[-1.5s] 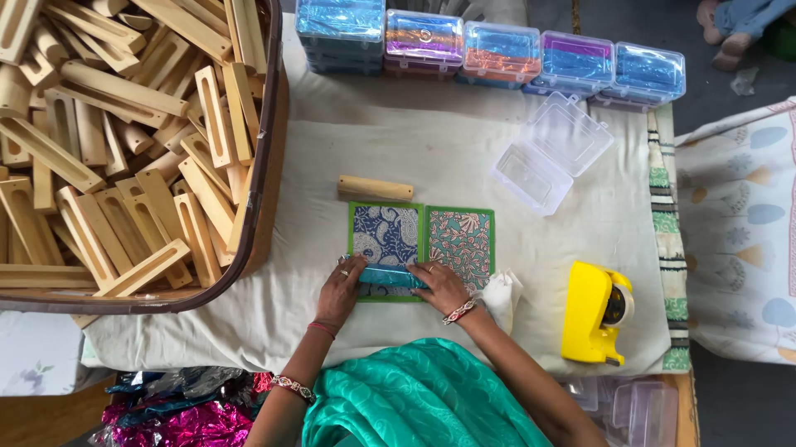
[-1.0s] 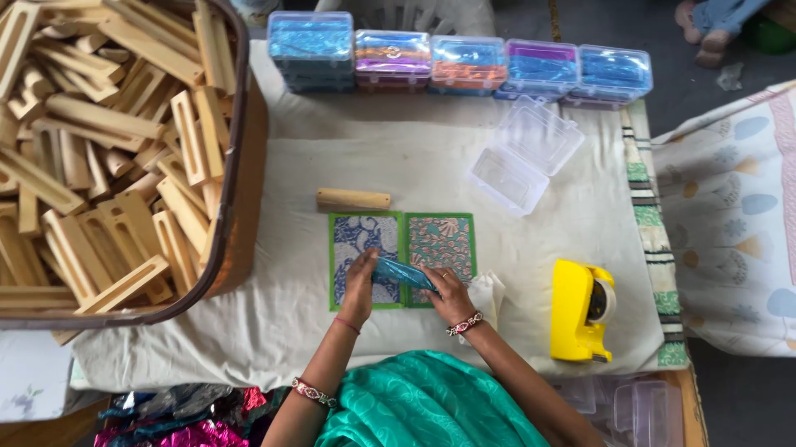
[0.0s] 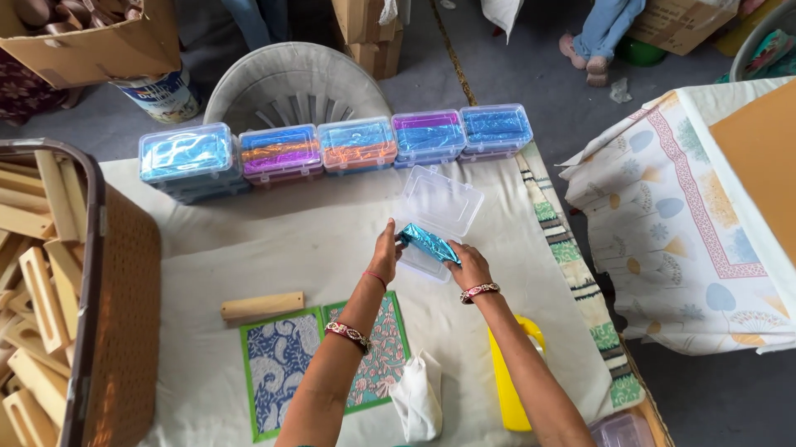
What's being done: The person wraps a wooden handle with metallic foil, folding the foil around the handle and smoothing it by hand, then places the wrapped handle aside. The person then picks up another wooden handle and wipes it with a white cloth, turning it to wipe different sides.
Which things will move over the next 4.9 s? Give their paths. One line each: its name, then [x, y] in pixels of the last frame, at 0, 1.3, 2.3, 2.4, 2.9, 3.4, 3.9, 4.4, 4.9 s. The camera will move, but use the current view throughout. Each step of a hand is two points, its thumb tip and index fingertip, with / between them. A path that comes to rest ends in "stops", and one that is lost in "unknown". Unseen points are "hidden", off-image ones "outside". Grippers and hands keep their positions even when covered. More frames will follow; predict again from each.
teal foil-wrapped handle: [429, 243] [418, 228] stops
left hand: [390, 220]/[397, 227] [395, 247]/[392, 214] [378, 243]/[390, 224] [378, 244]/[391, 224] [381, 241]/[391, 224] [378, 247]/[392, 223] [379, 245]/[393, 221] [383, 232]/[392, 217] [392, 242]/[388, 220]
right hand: [446, 262]/[450, 240] [455, 253]/[468, 230] [456, 247]/[458, 241] [458, 248]/[458, 241] [459, 245]/[457, 240] [462, 251]/[463, 231] [445, 251]/[450, 233] [450, 249]/[452, 235] [451, 253]/[457, 232]

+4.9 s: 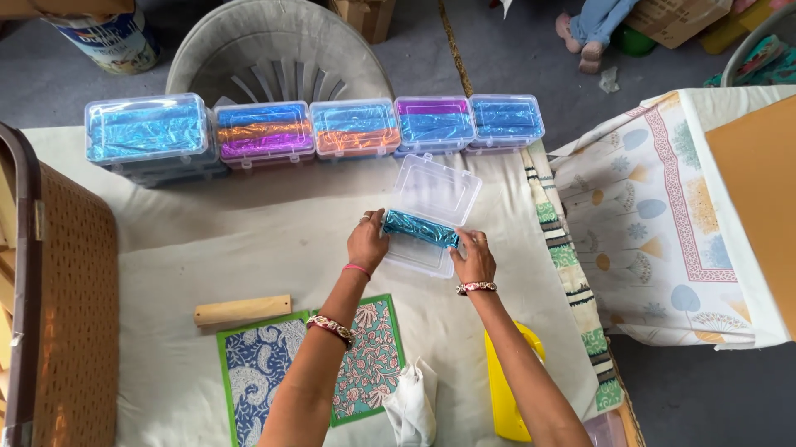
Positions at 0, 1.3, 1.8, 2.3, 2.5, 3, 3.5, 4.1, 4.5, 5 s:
teal foil-wrapped handle: [420, 228] [427, 204] stops
wooden handle: [243, 309] [243, 302] [260, 287] stops
left hand: [387, 235]/[383, 210] [227, 442]/[235, 435] outside outside outside outside outside outside outside outside
right hand: [449, 250]/[457, 229] [277, 299]/[264, 273] [298, 326]/[291, 296] [321, 330]/[316, 310] [313, 333]/[309, 314] outside outside outside outside outside

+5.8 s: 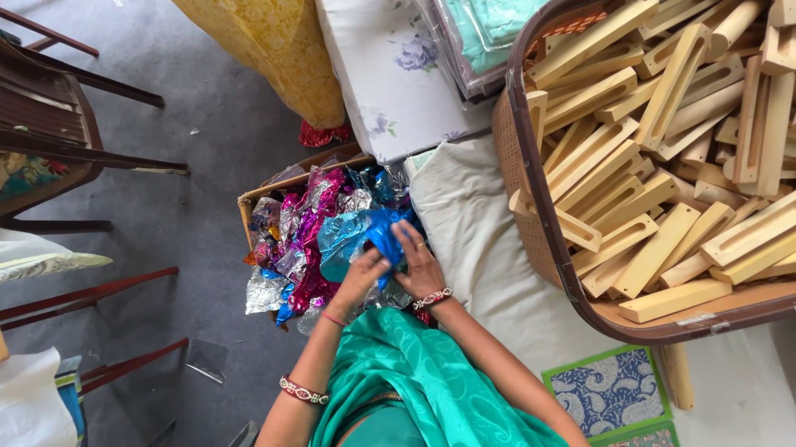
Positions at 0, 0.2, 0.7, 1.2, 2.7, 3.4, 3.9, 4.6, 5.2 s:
wooden handle: [678, 375] [678, 375] [678, 375] [678, 375] [678, 375] [678, 375] [667, 355] [662, 350] [662, 350]
blue and silver foil sheet: [387, 233] [406, 261] [472, 279] [498, 276] outside outside outside outside outside
teal and silver foil sheet: [343, 242] [341, 254] [384, 239] [359, 236] [351, 212] stops
left hand: [387, 262]/[394, 250] [375, 240]/[381, 227] [421, 269]/[424, 241] [395, 257]/[392, 221] [566, 365]/[549, 361] [572, 417]/[608, 390] [560, 419]/[609, 386] stops
right hand: [395, 269]/[395, 228] [414, 288]/[406, 273] [500, 284]/[480, 282] [590, 305]/[578, 296] [559, 416]/[598, 410] [582, 431]/[620, 425] [676, 381]/[686, 376] [648, 438]/[661, 439] [604, 428]/outside

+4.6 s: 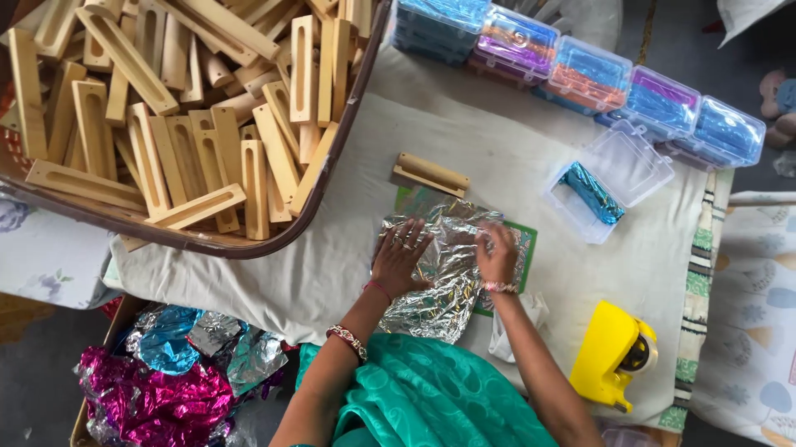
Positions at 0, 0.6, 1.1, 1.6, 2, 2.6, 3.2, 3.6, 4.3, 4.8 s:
blue and silver foil sheet: [438, 267] [436, 264] [437, 267] [432, 265] [422, 265] stops
left hand: [433, 287]/[431, 232] [432, 288]/[430, 233] [434, 291]/[446, 239] [435, 293]/[445, 232] [432, 272]/[444, 229] [451, 240]/[454, 225] [451, 256]/[458, 221] [456, 265]/[461, 222] [455, 258]/[463, 221] [454, 252]/[464, 221]
right hand: [481, 231]/[486, 223] [473, 252]/[504, 236] [462, 254]/[502, 231] [457, 261]/[490, 232] [438, 260]/[458, 227] [424, 274]/[436, 246] [439, 308]/[453, 307] [444, 345]/[445, 339] [435, 309]/[443, 282] [433, 304]/[441, 274]

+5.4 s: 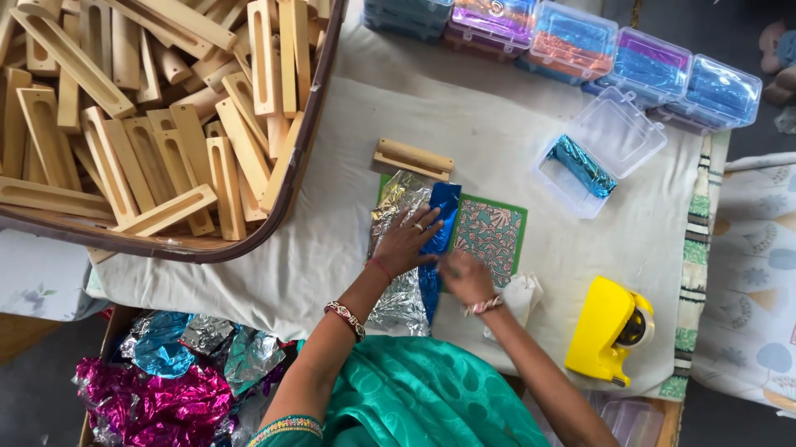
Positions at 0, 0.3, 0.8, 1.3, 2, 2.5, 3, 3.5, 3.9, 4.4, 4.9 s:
wooden handle: [414, 159] [410, 159] [409, 159] [405, 161] [405, 160] [418, 207] [427, 200] [415, 203] [411, 203] [414, 204] [424, 207]
left hand: [436, 261]/[441, 221] [435, 265]/[439, 223] [436, 265]/[442, 221] [436, 264]/[440, 221] [436, 265]/[440, 222] [435, 267]/[437, 226] [384, 223]/[383, 196] [377, 191]/[375, 174] [387, 178]/[385, 176] [408, 198]/[401, 180] [407, 205]/[403, 175]
right hand: [440, 266]/[443, 261] [430, 165]/[428, 147] [413, 172]/[410, 148] [412, 170]/[409, 149] [411, 173]/[405, 151] [426, 219]/[420, 197] [430, 214]/[432, 189] [423, 215]/[420, 194] [421, 215]/[417, 193] [420, 216]/[415, 195] [443, 216]/[456, 182]

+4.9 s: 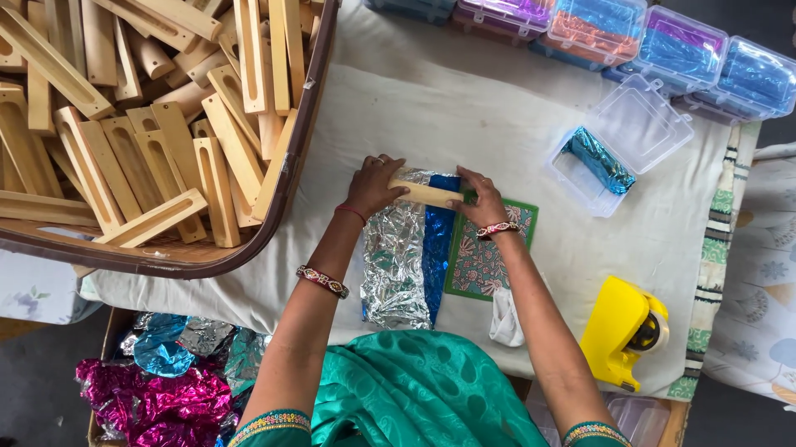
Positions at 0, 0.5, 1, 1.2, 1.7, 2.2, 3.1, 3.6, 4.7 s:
wooden handle: [425, 194] [424, 195] [423, 197] [423, 194] [424, 194] [423, 193] [423, 214] [416, 215] [414, 213]
blue and silver foil sheet: [407, 251] [407, 251] [405, 252] [404, 251] [405, 253] [406, 251] [406, 267] stops
left hand: [407, 192]/[403, 160] [406, 197]/[405, 161] [403, 195]/[402, 171] [401, 194]/[402, 174] [401, 193]/[402, 177] [402, 193]/[400, 161] [389, 221]/[397, 216] [395, 226]/[397, 223] [396, 208]/[373, 219]
right hand: [446, 205]/[460, 167] [442, 212]/[452, 169] [445, 217]/[461, 203] [448, 208]/[458, 200] [453, 202]/[460, 201] [451, 204]/[461, 164] [452, 228]/[448, 216] [445, 224]/[448, 212] [443, 227]/[446, 211]

